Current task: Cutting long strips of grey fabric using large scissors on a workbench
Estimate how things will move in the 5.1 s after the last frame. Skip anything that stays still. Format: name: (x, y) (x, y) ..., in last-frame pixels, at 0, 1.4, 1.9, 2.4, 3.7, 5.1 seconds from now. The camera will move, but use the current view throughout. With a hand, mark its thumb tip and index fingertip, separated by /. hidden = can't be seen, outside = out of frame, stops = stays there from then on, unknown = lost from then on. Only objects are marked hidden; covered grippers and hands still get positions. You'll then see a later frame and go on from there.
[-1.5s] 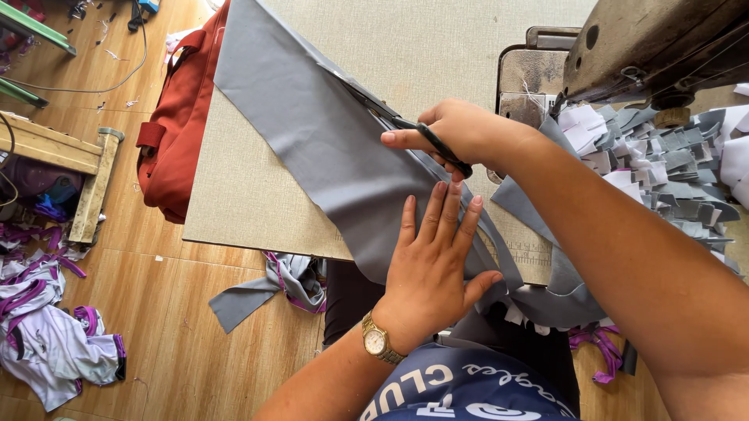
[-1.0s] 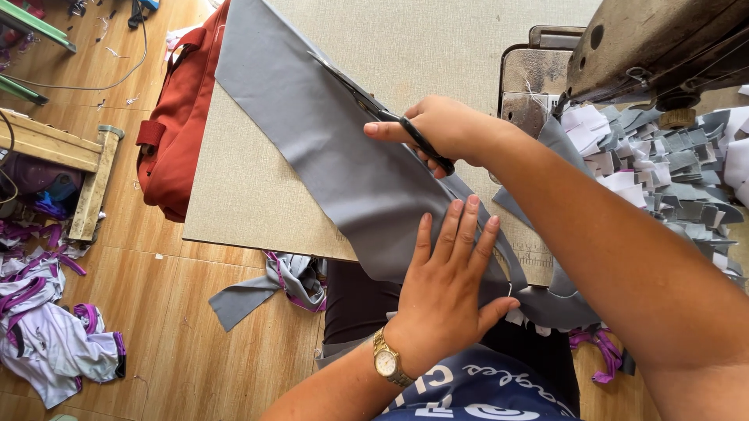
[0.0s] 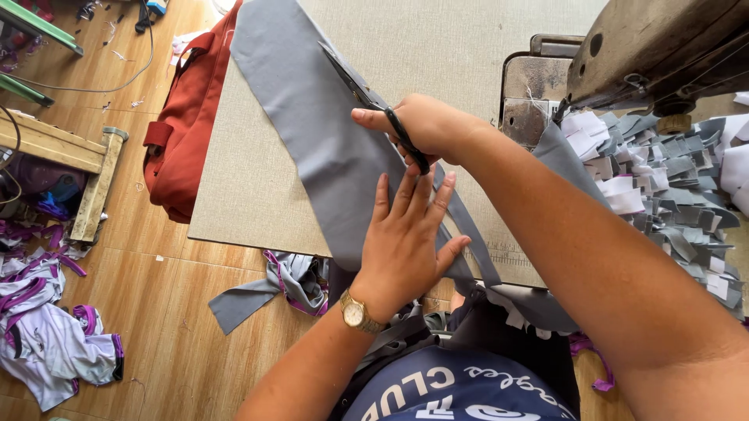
large black scissors: (377, 108) (348, 67) (339, 55) (329, 49) (342, 59) (526, 210)
long grey fabric panel: (334, 140) (338, 142) (337, 143) (337, 151) (340, 154) (369, 115)
left hand: (468, 238)/(451, 175) (487, 266)/(468, 197) (488, 265)/(470, 198) (469, 266)/(483, 239) (376, 304)/(357, 252) (423, 229)/(398, 156)
right hand: (350, 116)/(404, 151) (318, 70)/(365, 98) (309, 60)/(354, 82) (348, 91)/(354, 84) (332, 101)/(370, 90) (528, 267)/(571, 260)

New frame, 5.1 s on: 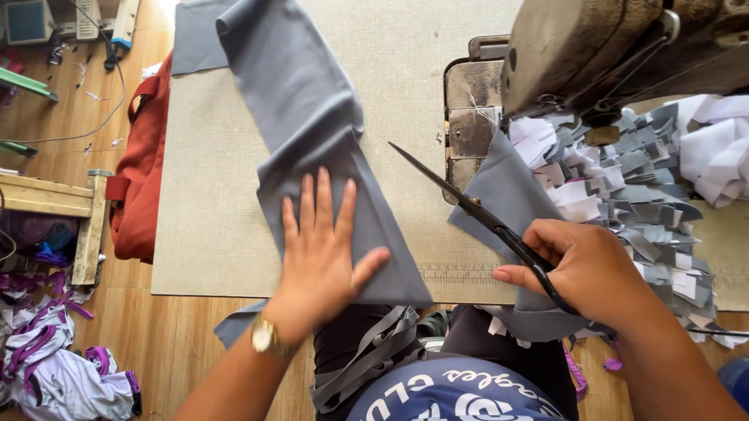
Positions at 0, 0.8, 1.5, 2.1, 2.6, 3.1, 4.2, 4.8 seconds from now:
large black scissors: (489, 220) (498, 238) (501, 327) (515, 337) (511, 334) (496, 320) (518, 331) (508, 327)
long grey fabric panel: (314, 146) (293, 130) (292, 136) (291, 141) (295, 148) (300, 151) (326, 152) (326, 147)
left hand: (387, 252)/(349, 182) (402, 228)/(387, 171) (414, 254)/(404, 197) (401, 248)/(405, 209) (400, 258)/(422, 224) (395, 266)/(348, 206) (405, 262)/(357, 201) (413, 272)/(358, 204)
right hand: (497, 278)/(538, 268) (502, 315)/(526, 310) (542, 413)/(537, 399) (556, 420)/(542, 403) (545, 415)/(548, 400) (518, 394)/(519, 382) (547, 405)/(567, 405) (533, 390)/(545, 394)

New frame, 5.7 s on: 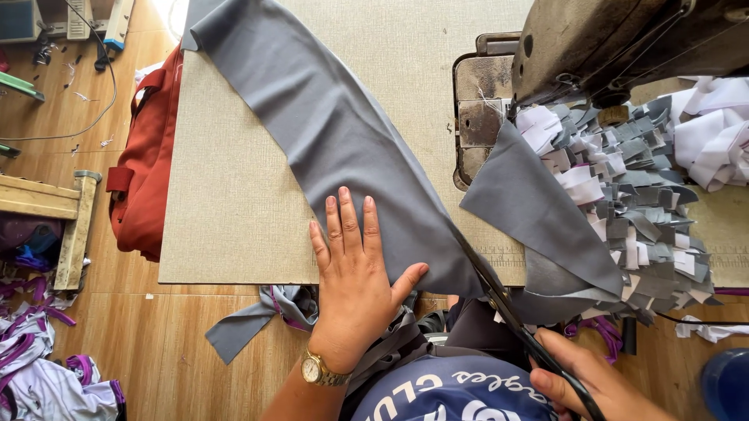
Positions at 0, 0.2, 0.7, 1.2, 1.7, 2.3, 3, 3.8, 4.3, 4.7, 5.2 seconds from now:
large black scissors: (513, 316) (509, 307) (494, 281) (481, 263) (460, 232) (455, 224) (427, 187) (418, 171) (423, 179) (409, 175) (420, 194)
long grey fabric panel: (339, 140) (341, 143) (337, 134) (336, 130) (339, 128) (335, 128) (331, 135) (323, 139) (325, 161) (322, 162) (313, 172)
left hand: (427, 266)/(366, 199) (428, 265)/(368, 198) (436, 228)/(369, 153) (435, 221)/(366, 150) (436, 220)/(367, 150) (433, 215)/(363, 146) (430, 213)/(364, 148) (441, 238)/(372, 167) (442, 234)/(421, 191) (454, 240)/(427, 202) (441, 287)/(434, 256)
right hand: (527, 372)/(501, 342) (524, 363)/(524, 364) (504, 327)/(530, 341) (485, 304)/(509, 325) (457, 266)/(501, 291) (454, 263)/(500, 285) (419, 213)/(452, 238) (410, 197)/(449, 215) (420, 202)/(461, 225) (404, 204)/(446, 216) (419, 220)/(457, 231)

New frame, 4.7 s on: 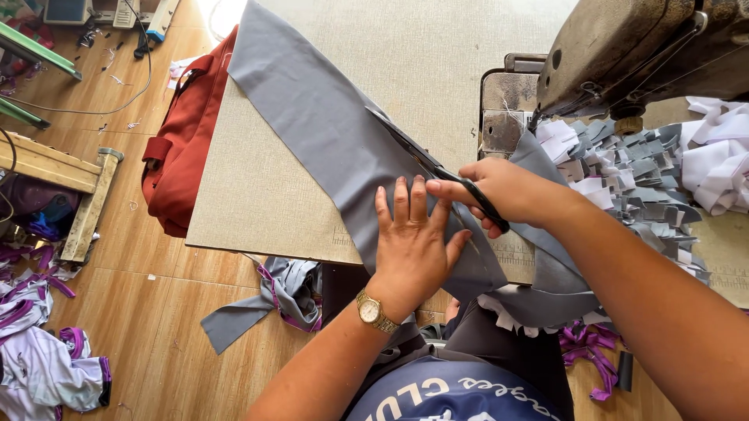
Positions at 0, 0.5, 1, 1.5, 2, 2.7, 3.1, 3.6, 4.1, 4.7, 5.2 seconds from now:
large black scissors: (434, 167) (442, 187) (487, 275) (478, 289) (507, 307) (507, 296) (482, 277) (486, 273) (484, 261) (460, 227) (446, 196)
long grey fabric panel: (353, 150) (345, 157) (329, 175) (356, 155) (413, 142) (368, 137) (367, 134) (365, 131) (372, 132) (369, 138) (368, 138)
left hand: (468, 236)/(446, 197) (453, 277)/(448, 249) (319, 119)/(322, 91) (392, 118)/(374, 73) (438, 101)/(431, 65) (405, 174)/(392, 126) (402, 168)/(397, 120) (422, 207)/(382, 147) (443, 242)/(422, 193) (478, 296)/(464, 252) (481, 307)/(470, 243)
right hand: (427, 193)/(465, 210) (439, 210)/(473, 225) (481, 313)/(519, 311) (496, 329)/(493, 321) (525, 343)/(532, 325) (521, 336)/(528, 316) (482, 318)/(507, 334) (488, 311)/(510, 330) (485, 296)/(512, 316) (459, 257)/(475, 280) (441, 215)/(470, 246)

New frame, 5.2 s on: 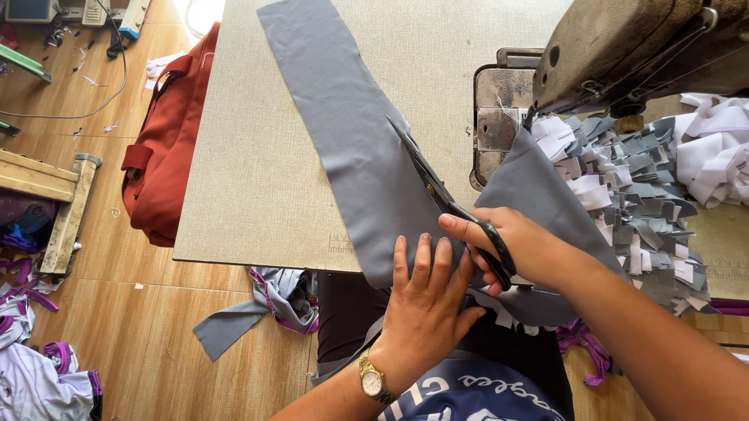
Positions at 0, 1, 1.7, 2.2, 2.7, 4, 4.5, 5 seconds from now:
large black scissors: (445, 201) (424, 180) (402, 143) (376, 116) (365, 85) (350, 41) (345, 81) (353, 75)
long grey fabric panel: (360, 143) (353, 143) (351, 145) (345, 147) (348, 151) (363, 154) (378, 173) (364, 165)
thin grey fabric offcut: hidden (448, 253) (448, 253) (448, 253) (448, 253) (347, 14) (350, 365) (278, 361)
left hand: (483, 311)/(470, 247) (462, 255)/(441, 199) (461, 258)/(439, 215) (460, 259)/(444, 203) (459, 260)/(445, 204) (467, 261)/(480, 231) outside (399, 340)/(381, 279)
right hand: (440, 221)/(471, 251) (415, 202)/(448, 221) (382, 153)/(417, 189) (362, 130)/(396, 163) (350, 91)/(380, 123) (342, 80)/(364, 81) (351, 86)/(364, 85) (344, 94)/(372, 85)

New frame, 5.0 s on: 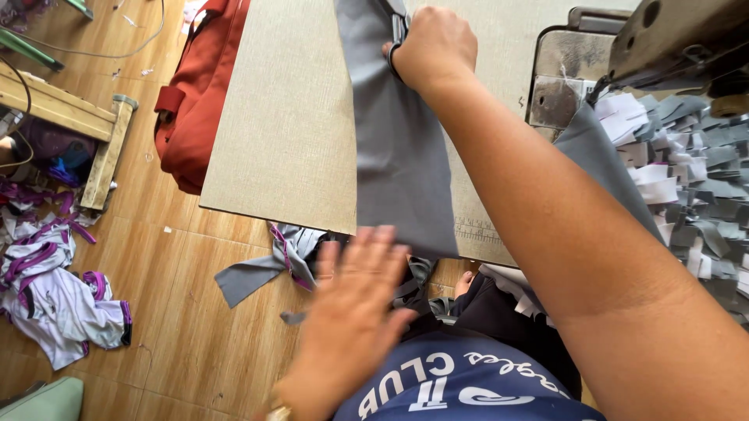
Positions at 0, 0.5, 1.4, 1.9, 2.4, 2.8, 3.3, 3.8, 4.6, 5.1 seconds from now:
large black scissors: (398, 26) (487, 110) (561, 298) (569, 329) (539, 312) (542, 324) (546, 327) (534, 312) (532, 312) (526, 301)
long grey fabric panel: (398, 129) (390, 119) (393, 99) (387, 102) (392, 102) (397, 102) (397, 100) (405, 103) (420, 102) (418, 107)
left hand: (415, 313)/(404, 249) (431, 80)/(388, 35) (422, 95)/(378, 39) (426, 161)/(387, 86) (434, 184)/(398, 106) (440, 192)/(405, 112) (441, 198)/(404, 115) (453, 216)/(417, 128) (456, 214)/(420, 122) (445, 226)/(395, 139)
right hand: (386, 47)/(418, 40) (479, 156)/(518, 184) (579, 378)/(581, 360) (605, 410)/(587, 398) (563, 378)/(549, 366) (561, 383)/(551, 382) (565, 386)/(562, 395) (540, 366)/(553, 376) (536, 366)/(561, 383) (528, 349)/(541, 360)

